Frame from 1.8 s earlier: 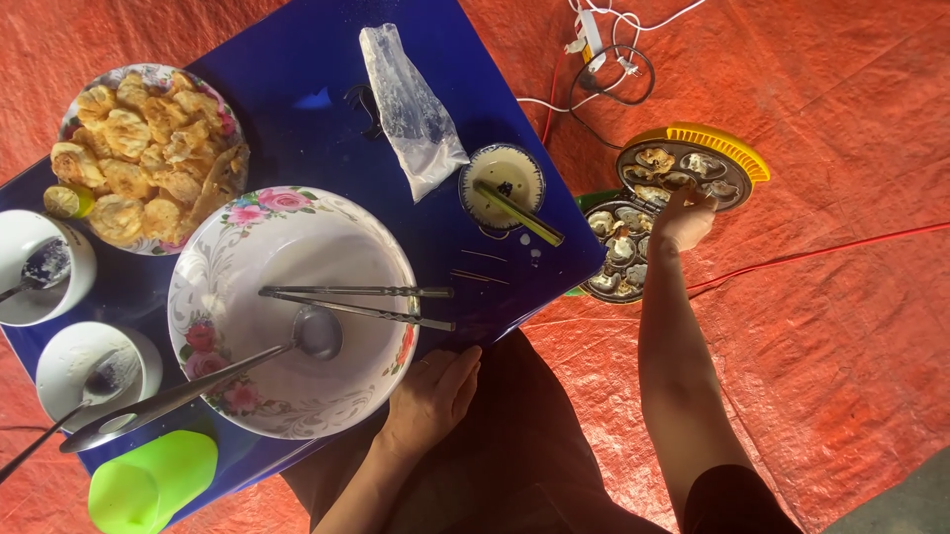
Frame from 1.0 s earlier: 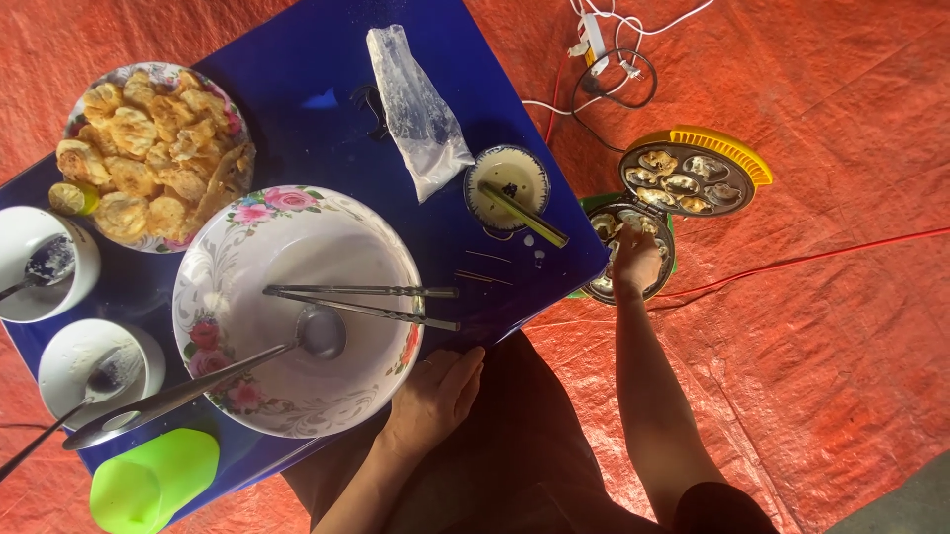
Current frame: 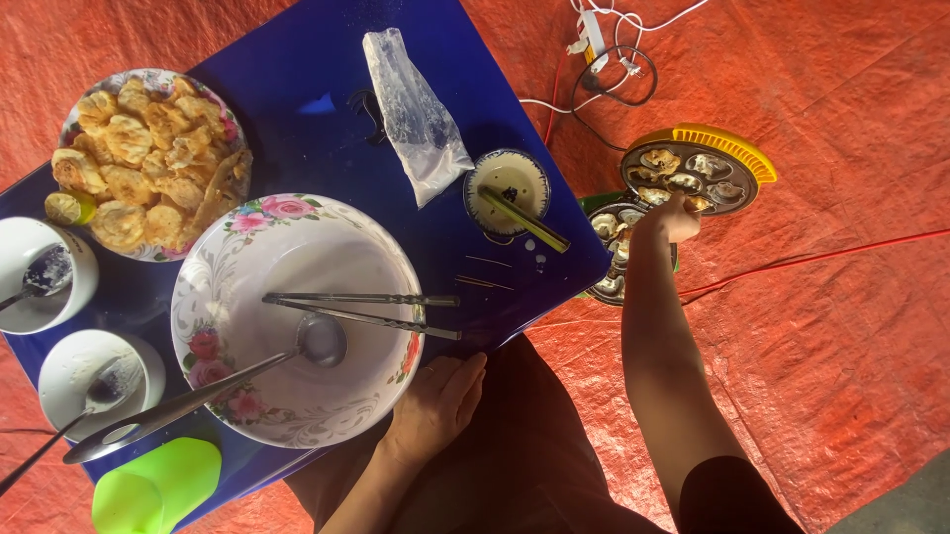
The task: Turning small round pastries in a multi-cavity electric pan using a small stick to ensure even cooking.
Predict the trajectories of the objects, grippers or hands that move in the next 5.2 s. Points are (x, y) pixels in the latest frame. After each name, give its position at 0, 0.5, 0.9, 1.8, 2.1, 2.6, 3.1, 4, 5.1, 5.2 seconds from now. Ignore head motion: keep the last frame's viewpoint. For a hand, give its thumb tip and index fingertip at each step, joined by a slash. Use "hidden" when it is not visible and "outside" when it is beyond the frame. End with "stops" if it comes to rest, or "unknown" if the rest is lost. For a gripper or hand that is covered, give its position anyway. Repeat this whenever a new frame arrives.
right hand: (674, 197)/(681, 196) (666, 210)/(667, 204) (648, 238)/(654, 229) (670, 183)/(659, 174) (669, 181)/(661, 172) (666, 189)/(660, 177) (688, 199)/(679, 191) (679, 174)/(676, 177) (677, 181)/(669, 176) (675, 199)/(663, 200)

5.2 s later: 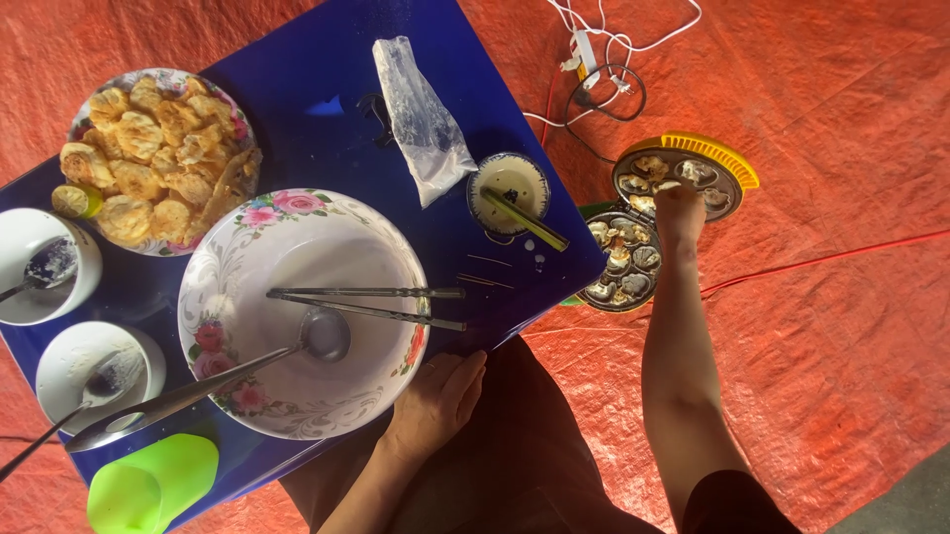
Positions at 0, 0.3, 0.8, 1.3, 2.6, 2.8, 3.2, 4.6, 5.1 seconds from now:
golden-brown pastry scraps: (650, 166) (650, 166) (650, 166) (649, 164) hidden hidden (622, 252) hidden hidden
right hand: (670, 205)/(659, 206) (664, 202)/(664, 206) (666, 170)/(658, 165) (659, 156)/(651, 171) (630, 207)/(632, 213) (638, 214)/(635, 212) (634, 246)/(633, 242) (669, 169)/(672, 171) (646, 180)/(637, 181)

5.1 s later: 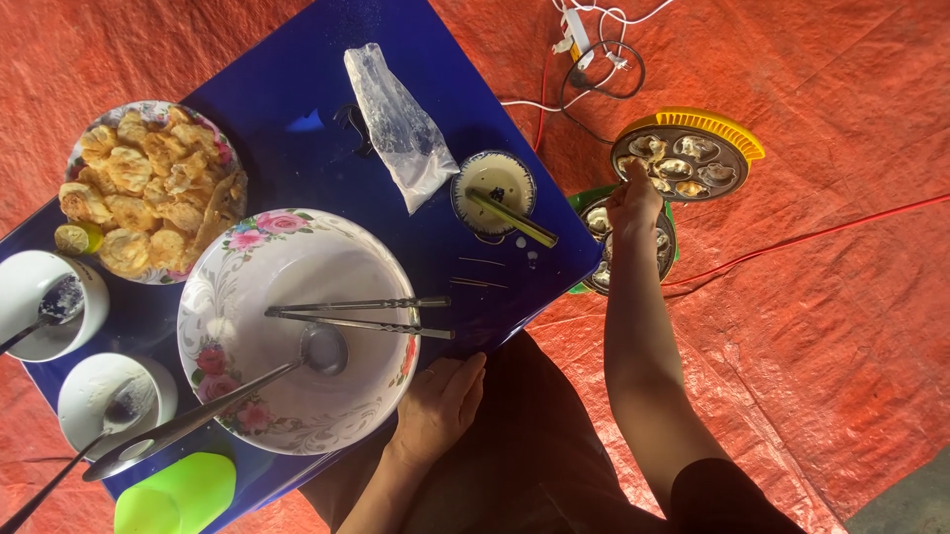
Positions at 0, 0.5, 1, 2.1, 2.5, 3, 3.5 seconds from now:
right hand: (640, 162)/(631, 165) (653, 236)/(645, 230) (691, 200)/(688, 196) (711, 179)/(699, 182) (696, 186)/(686, 195) (702, 180)/(689, 195) (709, 184)/(699, 189)

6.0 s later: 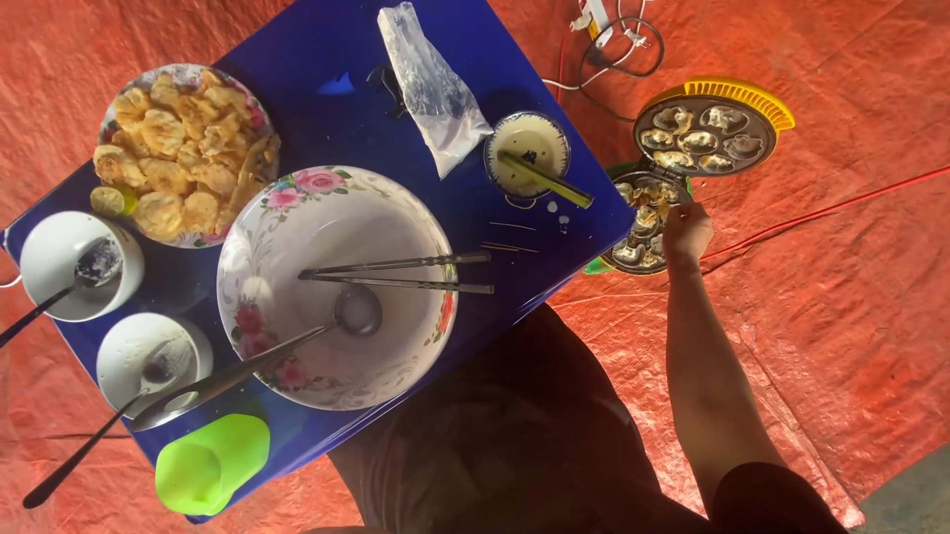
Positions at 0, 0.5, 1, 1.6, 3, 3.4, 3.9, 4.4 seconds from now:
right hand: (677, 210)/(674, 208) (662, 233)/(654, 218) (659, 235)/(651, 216) (671, 229)/(667, 222) (678, 207)/(674, 204) (667, 206)/(660, 205) (657, 207)/(663, 199) (638, 208)/(653, 204)

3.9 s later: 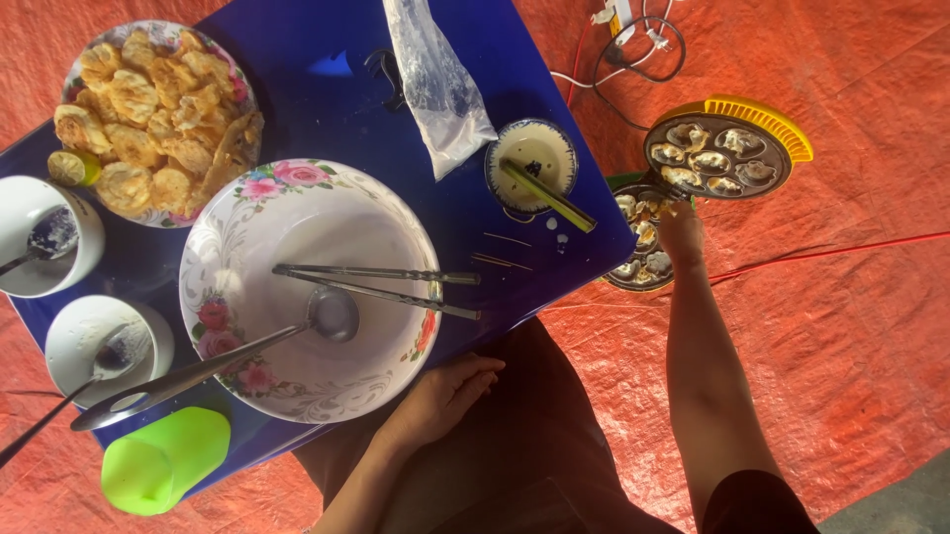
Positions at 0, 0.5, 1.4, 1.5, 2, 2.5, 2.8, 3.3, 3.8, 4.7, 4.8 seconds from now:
golden-brown pastry scraps: (646, 233) (646, 233) (645, 210) (645, 210) (652, 208) hidden hidden hidden hidden (747, 239) (757, 226)
left hand: (485, 382)/(499, 369) (485, 382)/(501, 368) (487, 380)/(501, 366) (487, 380)/(501, 367) (484, 380)/(499, 366) (485, 379)/(498, 366) (484, 381)/(499, 367) (485, 378)/(497, 365) (477, 383)/(494, 370) (453, 433)/(484, 411) (453, 433)/(484, 412)
right hand: (666, 217)/(674, 208) (647, 215)/(663, 213) (635, 219)/(654, 201) (634, 219)/(651, 204) (654, 203)/(653, 218) (666, 203)/(664, 201) (652, 205)/(653, 192) (654, 199)/(654, 200) (657, 204)/(651, 206) (769, 233)/(766, 245) (773, 224)/(768, 232)

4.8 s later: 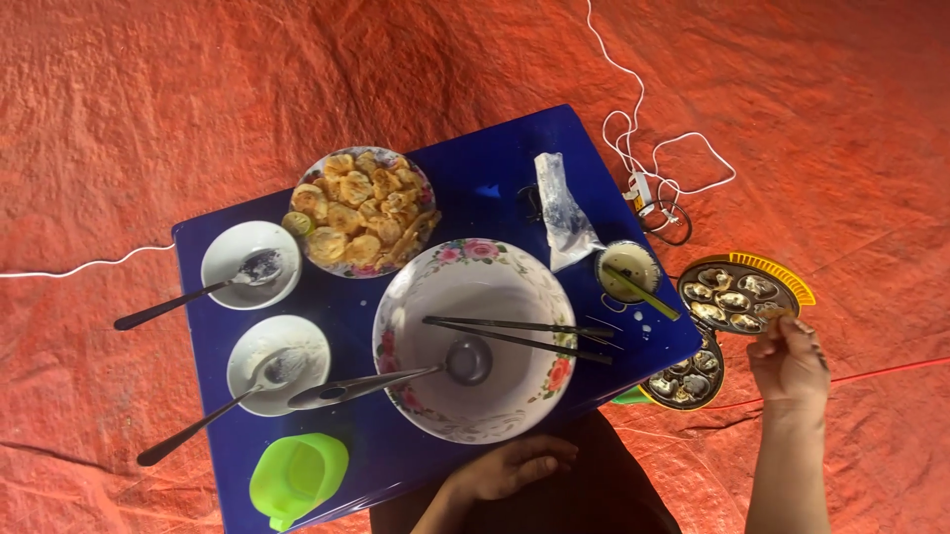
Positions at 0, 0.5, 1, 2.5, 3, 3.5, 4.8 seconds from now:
golden-brown pastry scraps: (778, 317) (739, 239) (633, 160) (418, 178) (413, 174) (408, 180) (423, 178)
left hand: (551, 464)/(570, 455) (544, 468)/(566, 456) (549, 464)/(573, 450) (565, 467)/(591, 460) (566, 465)/(592, 456) (564, 465)/(592, 459) (546, 468)/(570, 456)
right hand: (787, 318)/(786, 321) (748, 238)/(741, 237) (632, 167)/(625, 169) (393, 175)/(392, 175) (389, 167)/(398, 163) (379, 163)/(389, 161) (802, 343)/(802, 330)

